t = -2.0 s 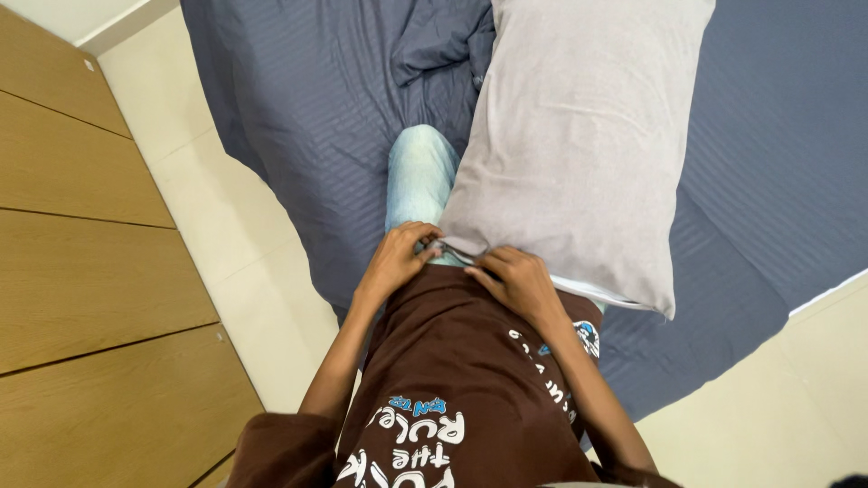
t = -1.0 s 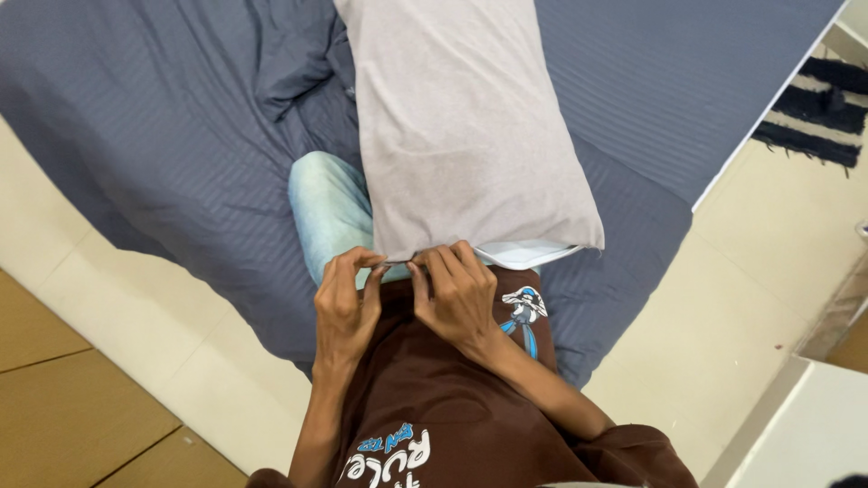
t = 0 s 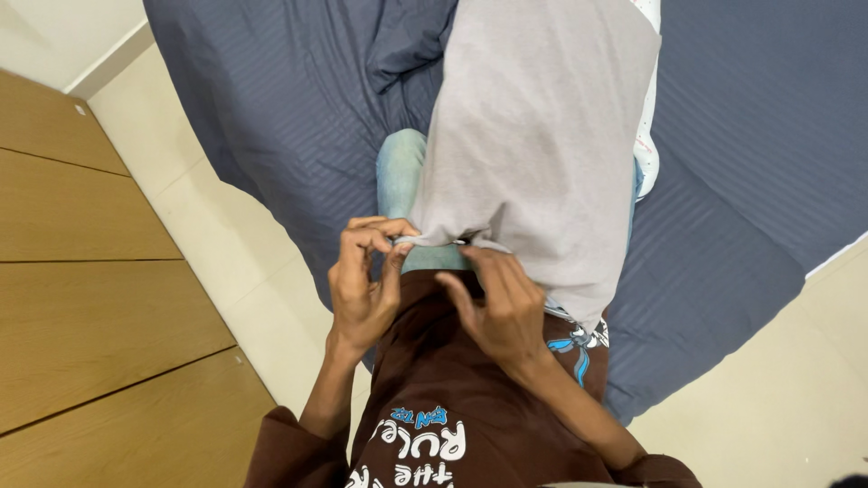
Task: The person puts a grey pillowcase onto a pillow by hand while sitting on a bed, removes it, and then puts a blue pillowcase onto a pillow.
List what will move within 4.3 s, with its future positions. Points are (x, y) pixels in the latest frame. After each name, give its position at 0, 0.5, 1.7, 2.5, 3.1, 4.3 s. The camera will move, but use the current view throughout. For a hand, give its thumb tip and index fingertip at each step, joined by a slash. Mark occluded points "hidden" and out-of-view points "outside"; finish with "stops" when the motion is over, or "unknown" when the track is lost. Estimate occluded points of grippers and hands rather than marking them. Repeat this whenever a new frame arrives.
pillow in grey pillowcase: (536, 136) (519, 133) (511, 154) (510, 145) (498, 149) (489, 133)
left hand: (404, 242)/(387, 245) (401, 228)/(380, 232) (336, 220)/(349, 196) (366, 232)/(373, 222) (379, 253)/(381, 242) (359, 233)/(374, 220)
right hand: (441, 273)/(467, 248) (445, 244)/(455, 243) (439, 259)/(421, 241) (406, 239)/(395, 228) (398, 260)/(410, 253) (399, 255)/(403, 231)

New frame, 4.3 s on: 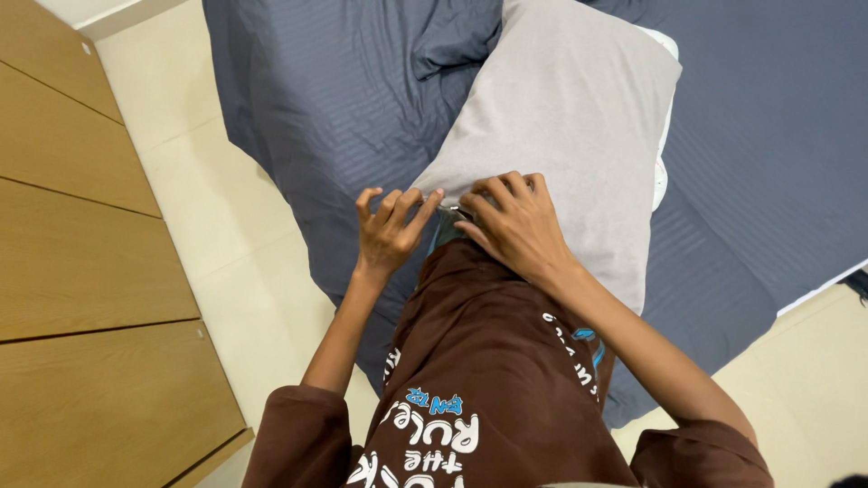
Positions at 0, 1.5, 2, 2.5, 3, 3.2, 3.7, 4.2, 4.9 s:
pillow in grey pillowcase: (563, 136) (569, 151) (570, 151) (557, 147) (560, 157) (557, 150) (555, 171) stops
left hand: (420, 201)/(440, 190) (421, 211)/(415, 213) (393, 215)/(401, 211) (406, 199)/(407, 202) (388, 178)/(390, 185) (382, 195)/(383, 205) (453, 152)/(446, 126) (578, 81)/(583, 52) (555, 104)/(545, 72)
right hand: (462, 224)/(472, 202) (429, 228)/(438, 212) (424, 217)/(423, 206) (420, 220)/(419, 210) (478, 260)/(478, 250) (587, 325)/(560, 303) (609, 255)/(614, 244) (586, 75)/(610, 56) (585, 97)/(611, 78)

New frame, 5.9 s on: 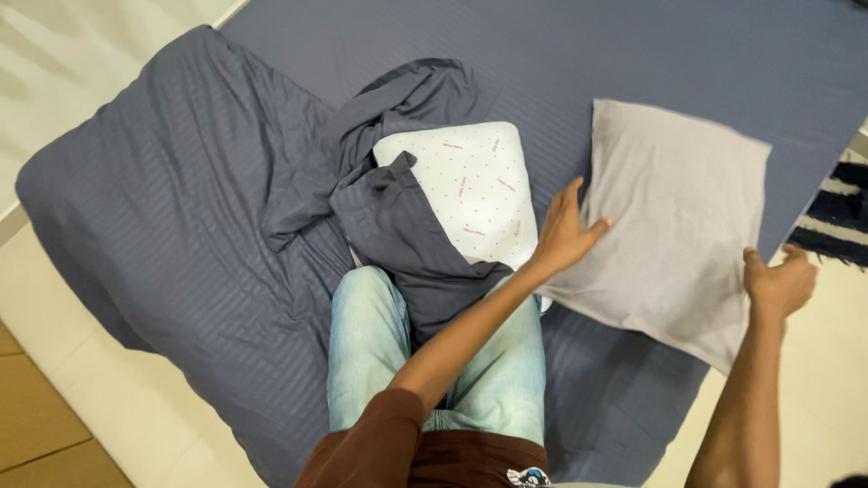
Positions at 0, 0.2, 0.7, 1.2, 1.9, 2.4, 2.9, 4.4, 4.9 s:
white dotted pillow: (464, 197) (464, 197) (462, 194) (541, 160) (448, 411) (449, 385) (458, 373) (414, 381) (416, 364)
blue pillowcase: (414, 251) (414, 251) (387, 244) (443, 308) (362, 352) stops
left hand: (610, 217)/(576, 175) (515, 258)/(502, 223) (452, 307)/(444, 286) (449, 324)/(448, 280) (331, 435)/(305, 394) (425, 286)/(425, 264) (390, 288)/(370, 259) (225, 400)/(247, 366) (377, 315)/(354, 295)
right hand: (743, 245)/(782, 243) (619, 245)/(629, 233) (489, 215)/(512, 216) (594, 76)/(621, 76) (473, 487)/outside (425, 290)/(433, 272) (564, 280)/(583, 269) (682, 344)/(614, 334) (446, 352)/(460, 319)

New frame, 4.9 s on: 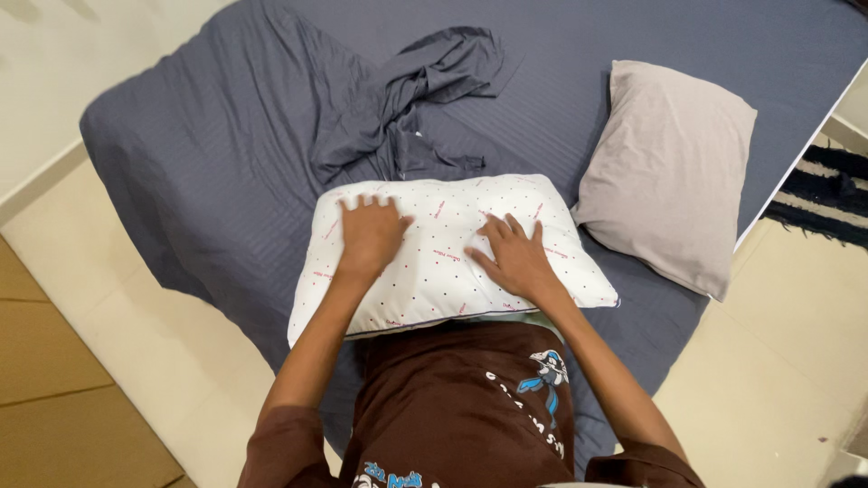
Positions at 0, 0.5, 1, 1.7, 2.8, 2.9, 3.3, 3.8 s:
white dotted pillow: (445, 252) (448, 251) (437, 249) (393, 295) (403, 339) (402, 326) (406, 314) (399, 316)
blue pillowcase: (434, 153) (434, 153) (434, 153) (434, 153) (474, 158) (473, 153) (501, 156) (486, 176)
left hand: (410, 217)/(389, 203) (368, 214)/(356, 198) (402, 250)/(381, 215) (278, 213)/(272, 198) (429, 196)/(403, 177) (433, 197)/(412, 176) (427, 193)/(416, 171) (468, 127)/(458, 135)
right hand: (470, 248)/(481, 228) (506, 198)/(519, 184) (445, 258)/(439, 224) (479, 371)/(485, 345) (538, 158)/(546, 167) (543, 175)/(543, 178) (550, 105)/(558, 126) (491, 130)/(499, 141)

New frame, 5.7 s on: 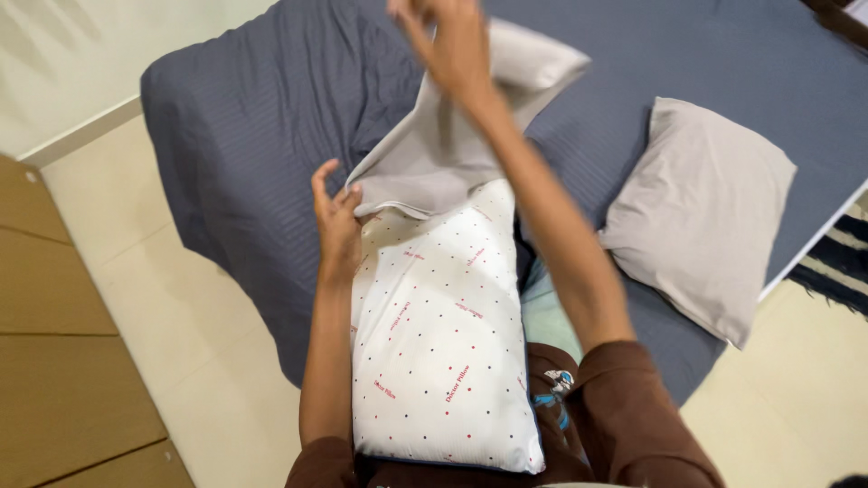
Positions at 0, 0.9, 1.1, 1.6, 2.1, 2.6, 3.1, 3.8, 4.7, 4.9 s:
white dotted pillow: (437, 325) (437, 325) (437, 325) (437, 325) (437, 325) (437, 325) (418, 286) (407, 280) (410, 287) (410, 287)
grey pillowcase: (454, 136) (456, 115) (460, 134) (480, 112) (460, 139) (463, 147) (477, 116) (462, 118) (455, 134) (456, 141)
left hand: (361, 189)/(353, 169) (441, 152)/(431, 144) (439, 169)/(438, 162) (415, 72)/(452, 44) (389, 159)/(402, 155) (465, 193)/(467, 193) (493, 180)/(469, 136) (454, 165)/(448, 134) (422, 162)/(426, 162) (386, 169)/(386, 165)
right hand: (388, 39)/(398, 39) (483, 57)/(516, 9) (512, 106)/(507, 73) (564, 108)/(583, 101) (515, 199)/(533, 192) (516, 214)/(514, 223) (514, 156)/(498, 152) (508, 155)/(526, 129) (488, 212)/(495, 191) (489, 218)/(490, 197)

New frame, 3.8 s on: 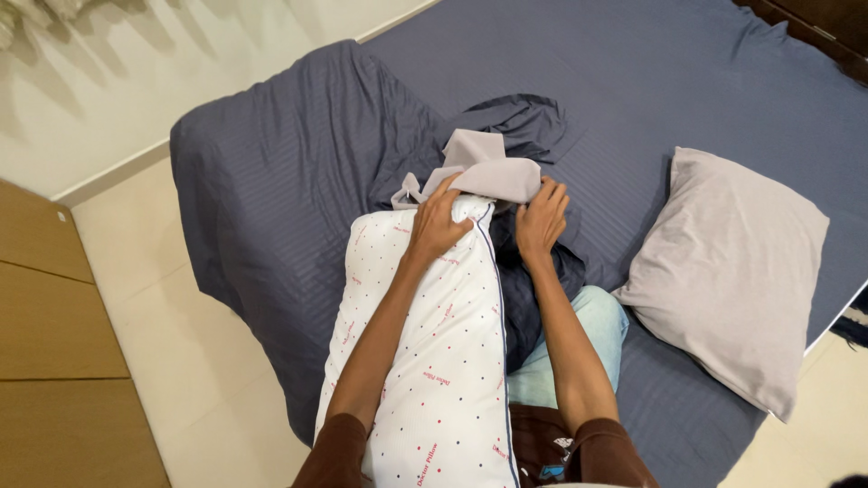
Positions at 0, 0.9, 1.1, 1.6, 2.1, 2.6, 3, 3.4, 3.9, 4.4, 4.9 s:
white dotted pillow: (420, 346) (425, 361) (425, 361) (425, 361) (430, 358) (473, 353) (470, 334) (461, 334) (421, 335) (451, 313) (407, 349)
grey pillowcase: (475, 172) (467, 186) (468, 193) (476, 203) (472, 191) (468, 195) (466, 190) (468, 174) (396, 183) (404, 178) (400, 205)
left hand: (467, 221)/(460, 189) (434, 215)/(438, 214) (398, 221)/(397, 218) (400, 222)/(391, 214) (386, 207)/(382, 192) (377, 228)/(368, 221) (398, 241)/(395, 229) (390, 229)/(376, 218) (340, 287)/(340, 275) (449, 220)/(438, 187) (372, 267)/(368, 248)
right hand: (520, 206)/(538, 182) (501, 262)/(507, 240) (502, 269)/(502, 247) (429, 279)/(431, 272) (354, 279)/(362, 278) (395, 242)/(393, 232) (410, 221)/(406, 209) (405, 204)/(403, 195) (390, 199)/(383, 173) (433, 199)/(434, 188) (451, 238)/(456, 232)

